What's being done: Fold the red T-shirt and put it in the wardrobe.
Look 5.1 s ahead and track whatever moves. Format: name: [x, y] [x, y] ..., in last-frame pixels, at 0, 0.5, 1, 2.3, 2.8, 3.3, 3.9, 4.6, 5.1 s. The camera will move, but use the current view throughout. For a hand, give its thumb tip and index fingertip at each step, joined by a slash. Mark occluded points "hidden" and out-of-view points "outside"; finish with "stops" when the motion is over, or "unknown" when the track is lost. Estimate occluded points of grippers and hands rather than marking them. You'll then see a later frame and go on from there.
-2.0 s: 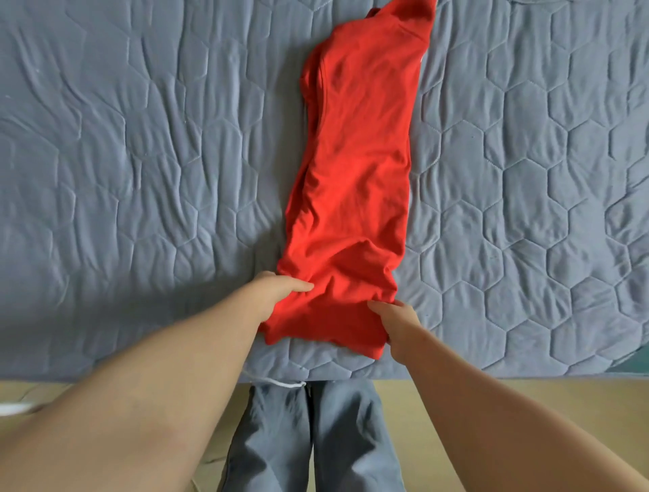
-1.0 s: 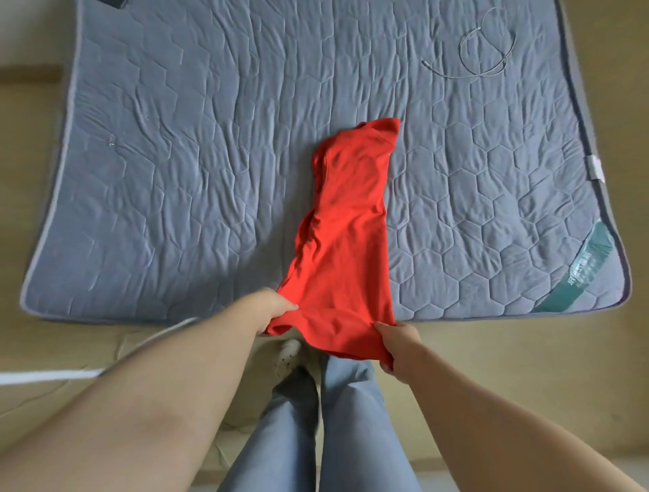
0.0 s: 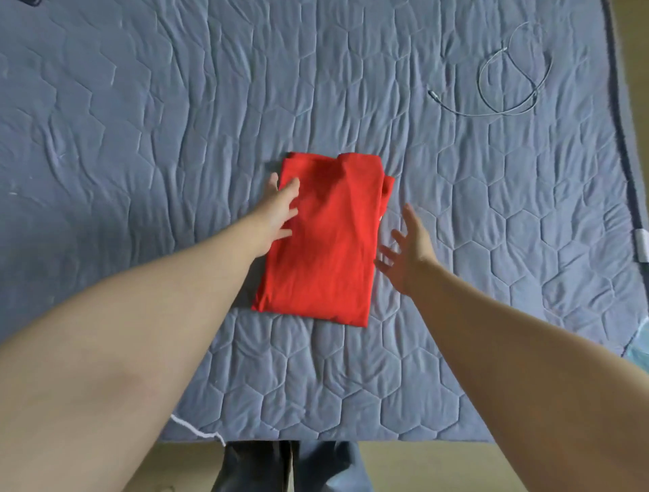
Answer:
red T-shirt: [324, 241] [323, 238] [329, 236] [318, 289] [316, 287] [320, 276] [315, 280] [239, 254] hidden
left hand: [298, 176]/[275, 172] [298, 191]/[278, 191] [312, 205]/[292, 207] [285, 290]/[277, 286] [279, 279]/[273, 251] [314, 280]/[309, 249] [299, 274]/[289, 248] [207, 215]/[191, 178] unknown
right hand: [397, 203]/[393, 209] [362, 201]/[370, 202] [365, 211]/[375, 219] [347, 293]/[354, 298] [354, 280]/[365, 268] [326, 274]/[343, 247] [332, 275]/[359, 255] [292, 220]/[332, 187] unknown

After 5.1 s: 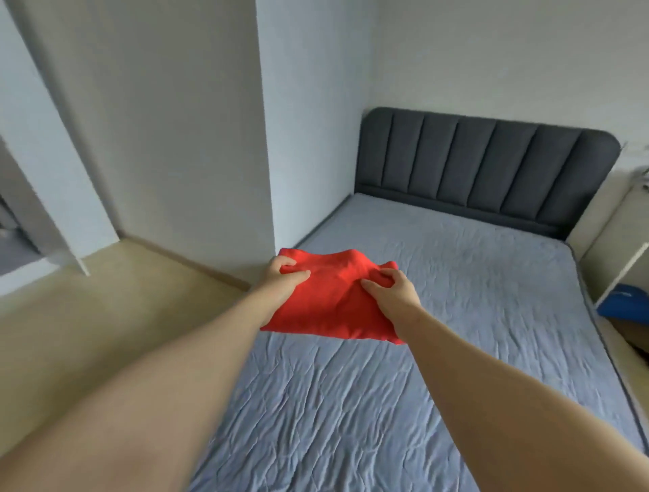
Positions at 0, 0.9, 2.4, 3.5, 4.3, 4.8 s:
red T-shirt: [333, 296] outside outside outside outside outside
left hand: [307, 269]/[297, 261] outside outside outside outside outside
right hand: [359, 279]/[372, 267] outside outside outside outside outside

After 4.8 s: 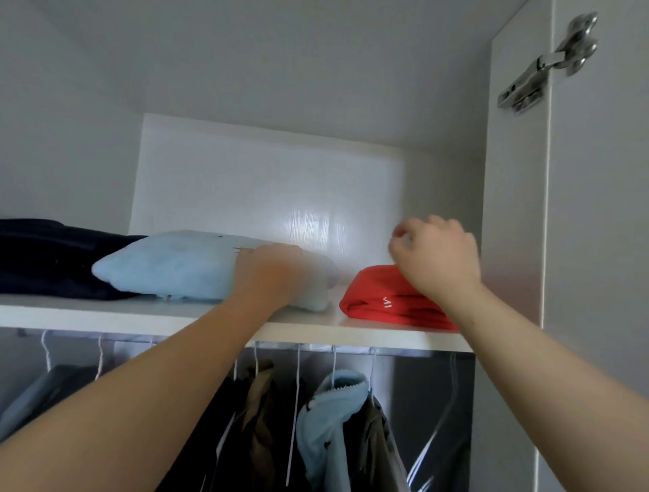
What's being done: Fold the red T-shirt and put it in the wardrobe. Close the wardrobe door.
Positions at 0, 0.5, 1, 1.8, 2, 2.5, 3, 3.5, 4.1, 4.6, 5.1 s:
red T-shirt: [396, 299] [372, 293] [364, 288] [375, 286] stops
left hand: [302, 248]/[295, 267] [298, 263]/[291, 251] [297, 262]/[286, 253] [269, 271]/[280, 260] [229, 291]/[250, 268] unknown
right hand: [396, 233]/[395, 227] [341, 278]/[347, 268] [328, 278]/[336, 268] [343, 287]/[337, 279] [320, 293]/[309, 280] unknown

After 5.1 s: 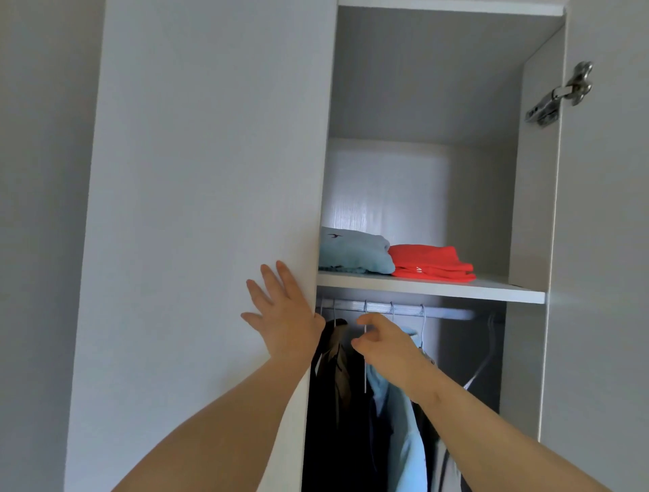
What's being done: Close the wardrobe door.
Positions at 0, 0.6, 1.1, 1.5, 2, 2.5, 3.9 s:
white wardrobe door: [198, 254] [200, 248] [308, 253] stops
white wardrobe door: [603, 254] [603, 254] [603, 254] [603, 254] outside [621, 307] [439, 260]
left hand: [318, 308]/[271, 261] [322, 305]/[278, 261] [399, 293]/[401, 271] outside outside [519, 301]/[546, 280] [278, 349]/[286, 295]
right hand: [351, 335]/[349, 320] [360, 341]/[356, 325] [458, 329]/[455, 311] outside outside outside [322, 342]/[339, 290]

